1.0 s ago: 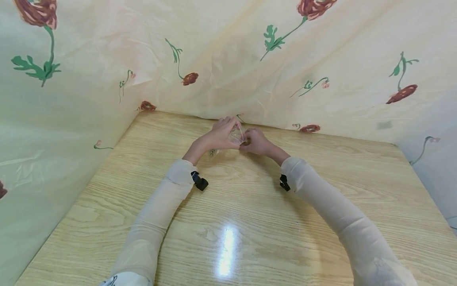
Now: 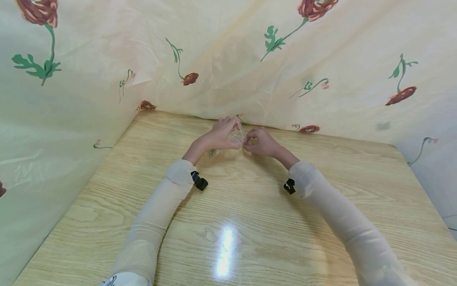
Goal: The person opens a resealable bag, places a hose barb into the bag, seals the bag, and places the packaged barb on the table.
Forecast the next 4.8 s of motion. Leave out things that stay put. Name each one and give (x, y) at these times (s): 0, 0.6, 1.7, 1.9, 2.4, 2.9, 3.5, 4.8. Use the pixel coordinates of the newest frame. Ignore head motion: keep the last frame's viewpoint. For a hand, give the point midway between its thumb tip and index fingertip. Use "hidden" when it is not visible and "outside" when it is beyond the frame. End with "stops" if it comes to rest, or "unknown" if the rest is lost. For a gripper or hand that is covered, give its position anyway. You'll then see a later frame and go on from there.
small metal hose barb: (244, 143) (249, 135) (242, 129) (241, 130) (239, 130) hidden hidden hidden
right hand: (252, 146) (257, 136) (251, 131) (250, 131) (248, 130) (249, 131) (250, 134) (252, 144)

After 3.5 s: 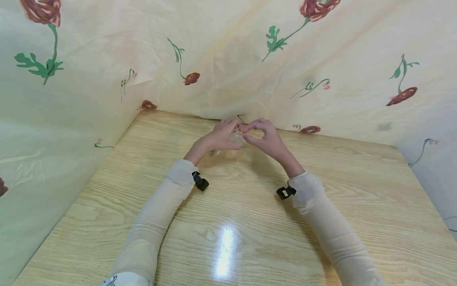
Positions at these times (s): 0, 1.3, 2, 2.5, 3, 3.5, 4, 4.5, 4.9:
clear resealable bag with small metal parts: (236, 141) (235, 140) (236, 139) (240, 141) (247, 140) (252, 136) (254, 141) (250, 141) (251, 147)
left hand: (248, 138) (248, 137) (249, 135) (251, 130) (251, 124) (249, 121) (251, 126) (255, 127) (259, 132)
right hand: (251, 134) (253, 144) (254, 140) (264, 131) (273, 126) (277, 122) (281, 126) (266, 125) (262, 133)

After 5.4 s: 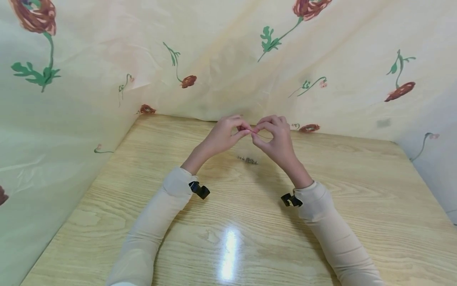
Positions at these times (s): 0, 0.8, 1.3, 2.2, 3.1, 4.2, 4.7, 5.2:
left hand: (258, 133) (259, 133) (258, 132) (256, 131) (250, 128) (245, 126) (242, 125) (241, 124)
right hand: (261, 134) (262, 134) (262, 134) (262, 133) (265, 132) (268, 132) (270, 131) (272, 131)

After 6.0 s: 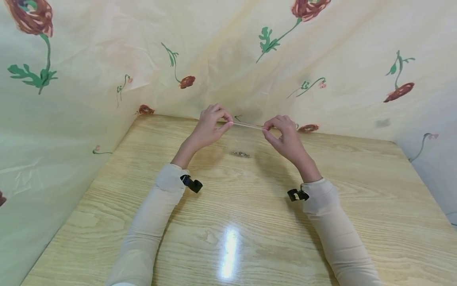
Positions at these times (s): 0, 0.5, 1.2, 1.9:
clear resealable bag with small metal parts: (245, 141) (250, 140) (254, 140) (255, 159)
left hand: (239, 124) (244, 124) (248, 121) (252, 138)
right hand: (272, 130) (277, 127) (280, 125) (284, 143)

